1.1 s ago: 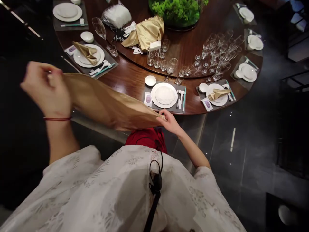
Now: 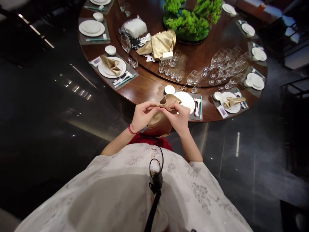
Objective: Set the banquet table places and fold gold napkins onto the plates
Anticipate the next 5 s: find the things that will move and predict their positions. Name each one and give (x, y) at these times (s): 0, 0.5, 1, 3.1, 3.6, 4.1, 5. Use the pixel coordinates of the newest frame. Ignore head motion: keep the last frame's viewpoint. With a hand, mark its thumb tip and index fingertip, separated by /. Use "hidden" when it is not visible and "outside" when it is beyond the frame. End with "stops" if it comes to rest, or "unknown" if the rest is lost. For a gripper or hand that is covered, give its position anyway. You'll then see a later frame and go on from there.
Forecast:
gold satin napkin: (162, 115) (127, 76) (143, 51) (76, 34) (80, 37) (89, 28) (143, 51)
left hand: (162, 108)/(161, 106) (100, 52)/(103, 55) (118, 30)/(121, 31) unknown
right hand: (161, 107)/(166, 111) (161, 73)/(167, 74) (173, 46)/(172, 47) (132, 119)/(131, 121) (128, 117)/(132, 123) (149, 81)/(152, 76) (167, 34)/(167, 44)

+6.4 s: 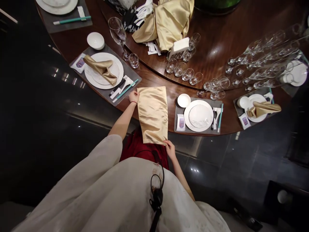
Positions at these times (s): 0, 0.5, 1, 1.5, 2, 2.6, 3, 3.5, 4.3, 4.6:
gold satin napkin: (153, 115) (154, 114) (154, 110) (152, 107) (149, 110) (148, 108) (149, 111) (148, 117) (147, 119) (145, 122)
left hand: (140, 93)/(140, 94) (168, 113)/(169, 110) (166, 110)/(168, 104) (147, 134)/(149, 133) (136, 128)/(134, 129) (131, 117)/(128, 116) (136, 118)/(134, 118) (134, 124)/(133, 122) (133, 115)/(131, 114) (141, 120)/(142, 122)
right hand: (166, 143)/(163, 142) (166, 143)/(163, 142) (167, 140)/(164, 139) (168, 129)/(167, 131) (160, 130)/(159, 131) (163, 124)/(164, 125) (160, 123)/(160, 125) (157, 129)/(159, 129) (159, 124)/(159, 125) (156, 130)/(156, 131)

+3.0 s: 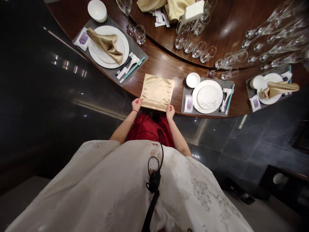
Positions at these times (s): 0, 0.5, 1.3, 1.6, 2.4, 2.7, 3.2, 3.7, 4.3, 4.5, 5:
gold satin napkin: (157, 93) (156, 99) (154, 102) (153, 105) (165, 124) (167, 123) (162, 103) (161, 104) (158, 102) (159, 103) (163, 111)
left hand: (143, 101)/(142, 100) (142, 106)/(141, 104) (141, 98)/(139, 97) (149, 103)/(149, 105) (163, 121)/(166, 119) (162, 120)/(163, 109) (164, 100)/(163, 100) (161, 103)/(160, 106) (163, 100)/(163, 102) (163, 100)/(166, 101) (161, 107)/(162, 106)
right hand: (168, 105)/(167, 107) (165, 111)/(166, 111) (167, 107)/(166, 108) (163, 112)/(163, 114) (166, 115)/(163, 118) (168, 112)/(164, 114) (167, 104)/(168, 105) (164, 109)/(165, 104) (161, 108)/(158, 107) (162, 109)/(159, 109) (165, 111)/(165, 111)

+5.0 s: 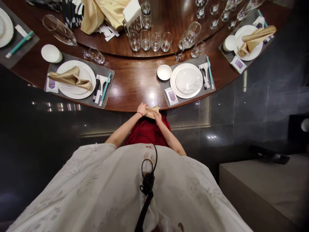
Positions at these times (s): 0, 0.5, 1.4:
gold satin napkin: (152, 112) (182, 108) (193, 84)
left hand: (148, 110)/(148, 108) (184, 112)/(190, 102) (190, 84)/(191, 83)
right hand: (153, 112)/(153, 112) (180, 104)/(178, 106) (194, 87)/(193, 85)

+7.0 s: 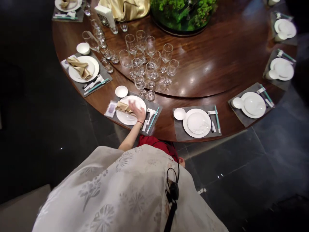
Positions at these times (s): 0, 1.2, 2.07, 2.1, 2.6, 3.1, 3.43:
round wooden turntable: (181, 45) (191, 59) (222, 48) (220, 48) (216, 46) (213, 47) (216, 46)
clear stemmed wine glass: hidden hidden (169, 86) (169, 86) (190, 105) (188, 99) (189, 102)
small clear glass tumbler: hidden hidden (155, 81) (155, 81) (155, 81) (155, 81) (175, 92)
left hand: (140, 109)/(135, 100) (182, 98)/(181, 97) (178, 92)/(173, 89) (180, 91)/(174, 89) (199, 103)/(195, 102) (190, 104)/(189, 102) (179, 95)/(170, 95)
right hand: (180, 160)/(179, 161) (213, 176)/(211, 175) (205, 104)/(201, 101) (205, 103)/(201, 100) (213, 97)/(209, 93) (223, 92)/(219, 91) (229, 94)/(226, 93)

